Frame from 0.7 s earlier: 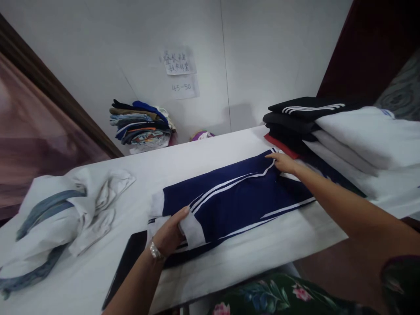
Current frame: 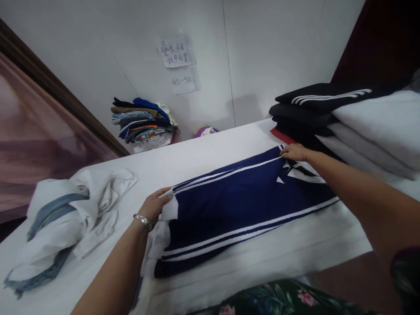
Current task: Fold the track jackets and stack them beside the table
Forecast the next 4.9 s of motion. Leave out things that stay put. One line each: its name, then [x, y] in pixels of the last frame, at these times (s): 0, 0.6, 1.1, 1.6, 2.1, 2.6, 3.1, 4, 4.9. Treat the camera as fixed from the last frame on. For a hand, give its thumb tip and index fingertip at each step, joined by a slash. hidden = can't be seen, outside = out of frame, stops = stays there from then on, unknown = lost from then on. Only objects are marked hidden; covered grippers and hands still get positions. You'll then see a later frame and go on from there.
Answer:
left hand: [173, 196]/[174, 188] [169, 197]/[171, 194] [197, 195]/[193, 185] [201, 197]/[195, 186] [203, 196]/[196, 186] [217, 234]/[211, 218] [169, 227]/[160, 221] [188, 205]/[179, 196] [188, 204]/[179, 196]
right hand: [283, 155]/[280, 157] [274, 154]/[274, 154] [252, 167]/[251, 158] [252, 174]/[249, 166] [249, 202]/[245, 187] [248, 205]/[244, 191] [235, 223]/[229, 207] [271, 211]/[264, 196] [332, 203]/[321, 191]

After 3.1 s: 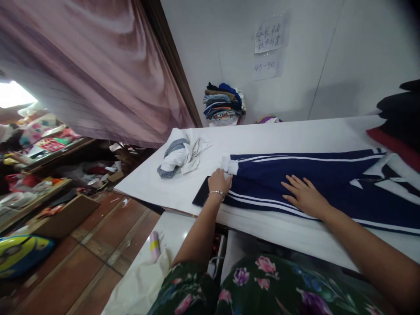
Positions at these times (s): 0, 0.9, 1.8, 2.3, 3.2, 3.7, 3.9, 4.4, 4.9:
navy track jacket with white stripes: [292, 182] [283, 178] [281, 179] [282, 177] [280, 177] [282, 176] [283, 177] stops
left hand: [232, 175]/[225, 170] [247, 168]/[240, 160] [247, 167]/[240, 160] [262, 200]/[263, 189] [244, 194]/[258, 193] [253, 197]/[259, 190] [249, 193]/[258, 189] [252, 194]/[253, 184] [256, 183]/[255, 171]
right hand: [283, 196]/[280, 184] [331, 203]/[326, 188] outside outside outside/[403, 212] [370, 195]/[371, 194] [373, 189]/[374, 194] [370, 188]/[369, 191] [349, 158]/[345, 152]

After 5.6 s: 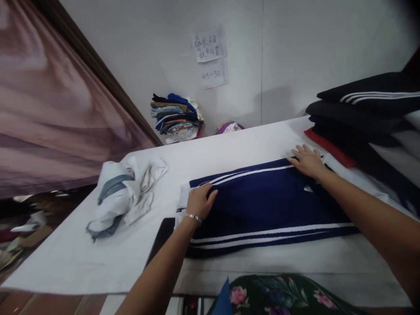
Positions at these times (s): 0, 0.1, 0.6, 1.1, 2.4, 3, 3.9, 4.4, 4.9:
navy track jacket with white stripes: [257, 204] [259, 204] [259, 201] [260, 202] [261, 203] [238, 191] [239, 187] [235, 189] [246, 187]
left hand: [215, 191]/[213, 185] [208, 180]/[204, 175] [202, 177]/[199, 179] [198, 197]/[193, 199] [196, 201]/[188, 191] [176, 185]/[167, 177] [203, 184]/[199, 178] [204, 184]/[199, 178] [213, 188]/[208, 179]
right hand: [286, 159]/[288, 153] [270, 167]/[268, 160] [264, 177]/[263, 170] [265, 177]/[264, 170] [241, 213]/[236, 198] [238, 198]/[235, 186] [319, 174]/[325, 169] [313, 186]/[309, 177] unknown

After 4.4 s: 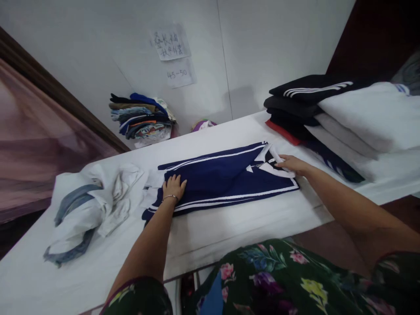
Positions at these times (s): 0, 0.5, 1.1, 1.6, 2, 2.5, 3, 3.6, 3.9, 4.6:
navy track jacket with white stripes: [215, 179] [224, 177] [227, 177] [226, 179] [228, 179] [229, 181] [225, 179] [224, 177] [224, 177] [227, 177]
left hand: [185, 181]/[179, 176] [195, 182]/[189, 176] [196, 182]/[189, 176] [209, 190]/[212, 187] [193, 198]/[191, 195] [180, 206]/[185, 202] [165, 191]/[161, 190] [163, 182]/[158, 189] [163, 185]/[158, 191] [178, 188]/[181, 177]

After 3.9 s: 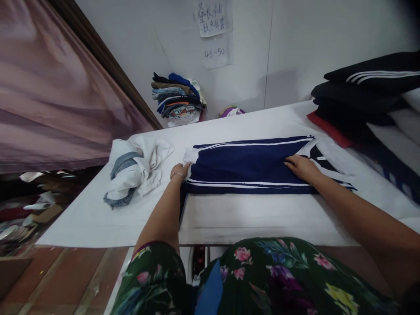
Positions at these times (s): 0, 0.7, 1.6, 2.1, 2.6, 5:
navy track jacket with white stripes: [248, 166] [252, 167] [247, 168] [243, 168] [243, 169] [259, 171]
left hand: [190, 162]/[184, 168] [202, 168]/[206, 158] [210, 154]/[207, 149] [208, 153]/[205, 149] [208, 153]/[205, 149] [203, 165]/[193, 164]
right hand: [285, 163]/[284, 160] [273, 174]/[265, 166] [251, 182]/[246, 175] [279, 149]/[282, 140] [290, 145]/[294, 141] unknown

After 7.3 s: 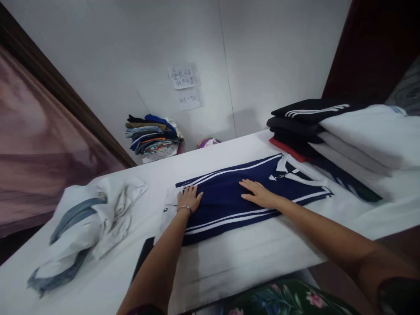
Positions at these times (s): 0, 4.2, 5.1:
navy track jacket with white stripes: [231, 198] [276, 179] [278, 182]
left hand: [202, 193]/[198, 186] [295, 182]/[283, 169] [280, 180]/[268, 171]
right hand: [241, 195]/[238, 183] [312, 155]/[291, 158] [285, 162]/[282, 150]

